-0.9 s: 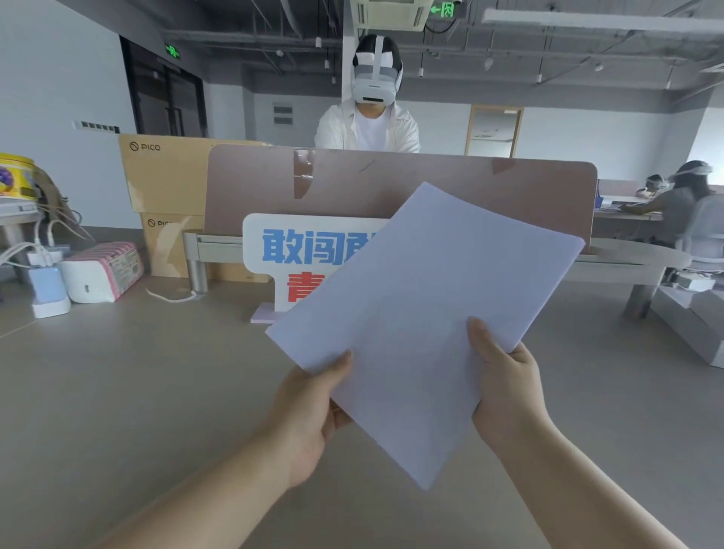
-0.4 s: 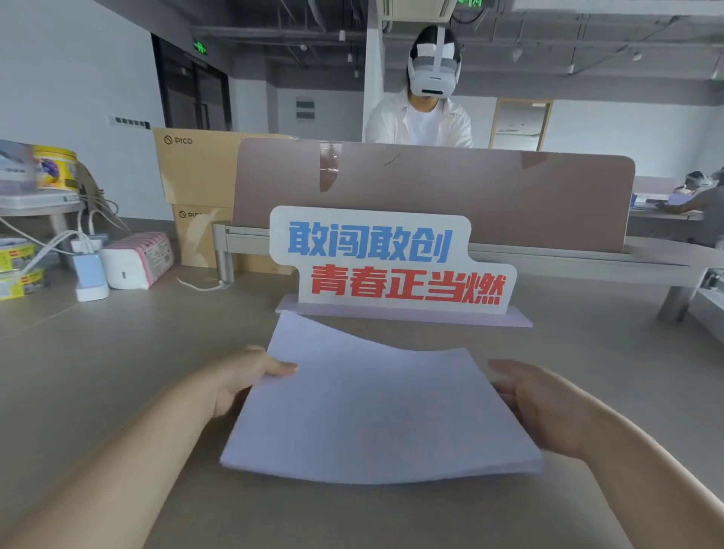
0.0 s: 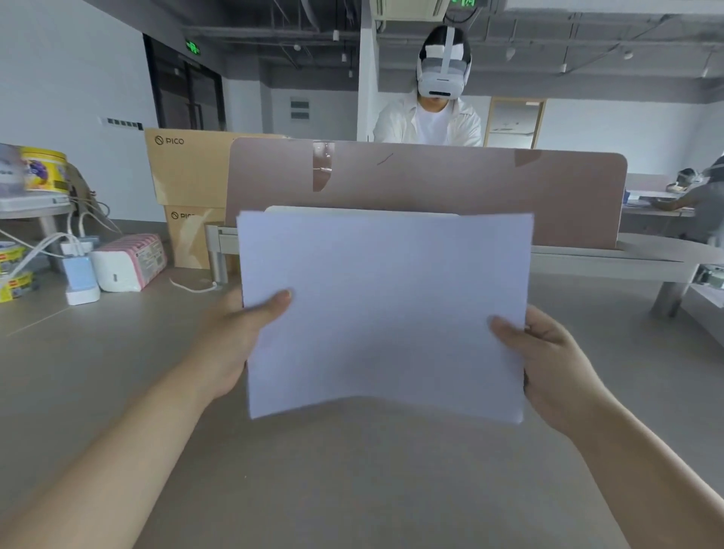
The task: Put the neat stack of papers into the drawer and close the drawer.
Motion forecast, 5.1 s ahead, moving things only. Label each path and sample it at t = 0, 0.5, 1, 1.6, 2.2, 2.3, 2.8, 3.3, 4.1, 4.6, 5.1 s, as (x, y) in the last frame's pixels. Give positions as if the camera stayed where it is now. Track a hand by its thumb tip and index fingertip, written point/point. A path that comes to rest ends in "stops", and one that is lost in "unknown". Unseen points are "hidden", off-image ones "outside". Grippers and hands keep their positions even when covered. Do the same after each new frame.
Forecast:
stack of white paper: (386, 310) (403, 331) (403, 326) outside outside outside hidden outside hidden hidden hidden
left hand: (291, 293)/(295, 281) (315, 310)/(311, 298) (314, 314)/(313, 315) (629, 371)/(612, 368) outside outside outside outside outside outside outside
right hand: (491, 321)/(471, 309) (506, 320)/(484, 309) (496, 326)/(482, 319) outside unknown

